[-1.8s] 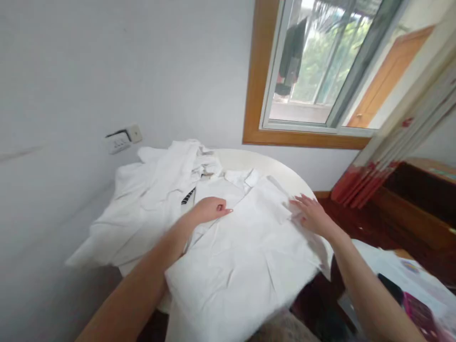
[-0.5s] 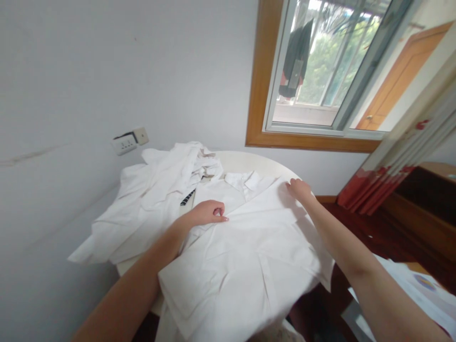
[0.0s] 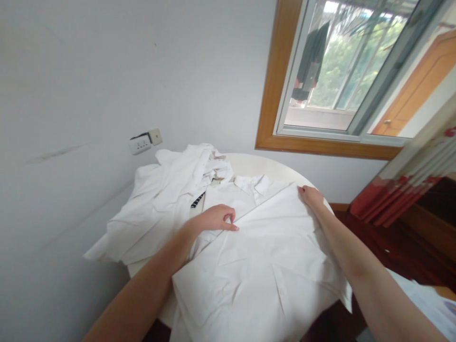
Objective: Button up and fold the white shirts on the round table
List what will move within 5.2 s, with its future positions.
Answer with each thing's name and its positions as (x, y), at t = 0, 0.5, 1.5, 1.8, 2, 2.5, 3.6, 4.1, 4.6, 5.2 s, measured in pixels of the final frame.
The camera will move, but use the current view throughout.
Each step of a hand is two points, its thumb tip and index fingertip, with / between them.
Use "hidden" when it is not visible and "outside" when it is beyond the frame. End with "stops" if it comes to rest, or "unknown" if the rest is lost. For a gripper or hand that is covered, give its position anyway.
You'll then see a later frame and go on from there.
white collared shirt: (258, 254) (259, 258) (259, 267) (259, 268) (258, 270) (260, 269) (261, 264) (261, 262) (260, 265) (260, 266)
left hand: (237, 231)/(231, 224) (236, 231)/(226, 230) (210, 254)/(202, 259) (211, 258)/(198, 259) (236, 256)/(235, 245) (253, 282)/(264, 256) (247, 284)/(260, 260) stops
right hand: (300, 187)/(303, 192) (295, 189)/(295, 189) (274, 234)/(267, 216) (275, 233)/(268, 216) (274, 234)/(267, 217) (276, 226)/(272, 210) (287, 196)/(285, 190) (299, 187)/(297, 181) (284, 196)/(285, 189) (262, 217)/(258, 205)

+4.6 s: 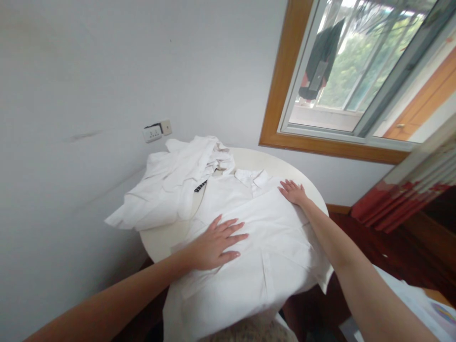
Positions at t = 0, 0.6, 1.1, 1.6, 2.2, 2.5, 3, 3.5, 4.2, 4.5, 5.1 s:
white collared shirt: (251, 245) (250, 245) (250, 245) (247, 244) (247, 241) (248, 236) (247, 218) stops
left hand: (236, 256)/(249, 237) (235, 255)/(247, 237) (218, 257)/(228, 235) (212, 187)/(208, 186) (216, 177)/(213, 175) (215, 163)/(212, 160) (211, 149)/(211, 148) (243, 190)/(244, 185) (234, 183)/(231, 172) (236, 182)/(232, 171) (236, 175)/(234, 167)
right hand: (280, 189)/(282, 183) (257, 205)/(254, 195) (276, 191)/(277, 185) (291, 187)/(295, 186) (298, 184)/(298, 184) (300, 176)/(300, 177) (295, 158)/(294, 158) (258, 185)/(258, 181) (272, 186)/(276, 181) stops

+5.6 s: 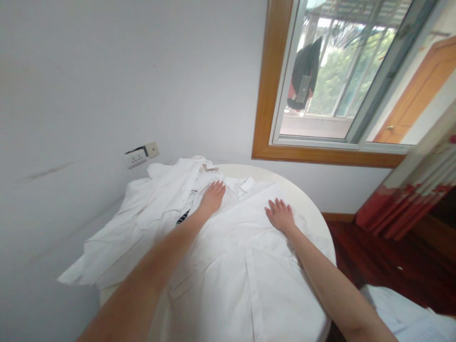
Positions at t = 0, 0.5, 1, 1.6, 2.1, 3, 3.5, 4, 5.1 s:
white collared shirt: (244, 253) (243, 252) (244, 253) (242, 263) (243, 263) (245, 277) (254, 267) (249, 219) (247, 218)
left hand: (221, 195)/(224, 187) (212, 195)/(213, 186) (228, 219)/(230, 208) (233, 246)/(238, 231) (206, 256)/(222, 249) outside (177, 302)/(186, 298) (207, 204)/(205, 204) (196, 208)/(195, 198)

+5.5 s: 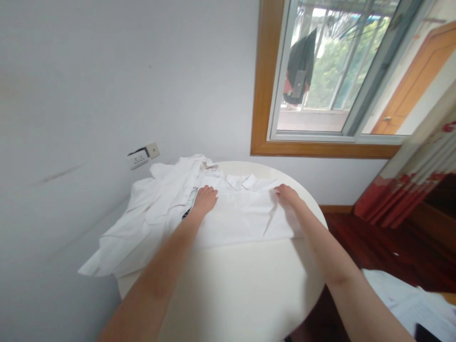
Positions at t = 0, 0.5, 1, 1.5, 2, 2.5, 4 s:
left hand: (217, 197)/(218, 194) (214, 196)/(213, 199) (207, 186)/(209, 186) (228, 206)/(231, 202) (220, 212)/(220, 203) (203, 202)/(197, 199) (205, 194)/(204, 193)
right hand: (278, 193)/(275, 190) (286, 194)/(284, 194) (288, 193)/(284, 188) (272, 194)/(269, 188) (262, 205)/(263, 198) (290, 195)/(294, 196) (290, 185)/(291, 186)

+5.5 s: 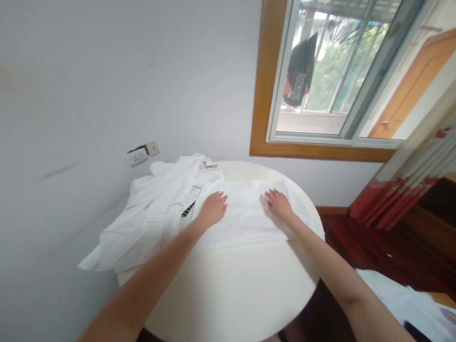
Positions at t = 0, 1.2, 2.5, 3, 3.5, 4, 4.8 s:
white collared shirt: (244, 214) (246, 214) (245, 212) (246, 211) (245, 214) (246, 212) (261, 218)
left hand: (223, 206)/(225, 198) (212, 199)/(208, 193) (210, 199)/(209, 193) (210, 199)/(209, 193) (210, 199)/(209, 192) (211, 200)/(211, 189) (224, 207)/(226, 201)
right hand: (271, 202)/(267, 194) (291, 192)/(290, 192) (289, 194)/(289, 195) (288, 195)/(292, 189) (277, 189)/(280, 185) (281, 188)/(282, 182) (253, 221)/(252, 210)

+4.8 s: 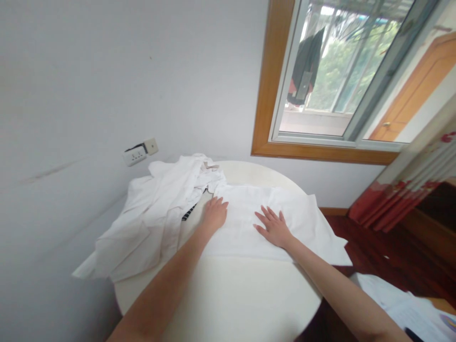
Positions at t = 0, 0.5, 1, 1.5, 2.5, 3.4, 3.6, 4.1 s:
white collared shirt: (265, 222) (278, 223) (290, 216) (290, 201) (281, 187) stops
left hand: (226, 210)/(229, 204) (253, 218)/(254, 208) (261, 198)/(263, 193) (272, 204)/(271, 195) (226, 213)/(228, 201) (168, 186)/(159, 180) (166, 189)/(160, 191) unknown
right hand: (256, 227)/(256, 214) (277, 233)/(275, 218) (291, 249)/(286, 231) (278, 221)/(278, 210) (273, 212)/(273, 203) (276, 211)/(279, 207) stops

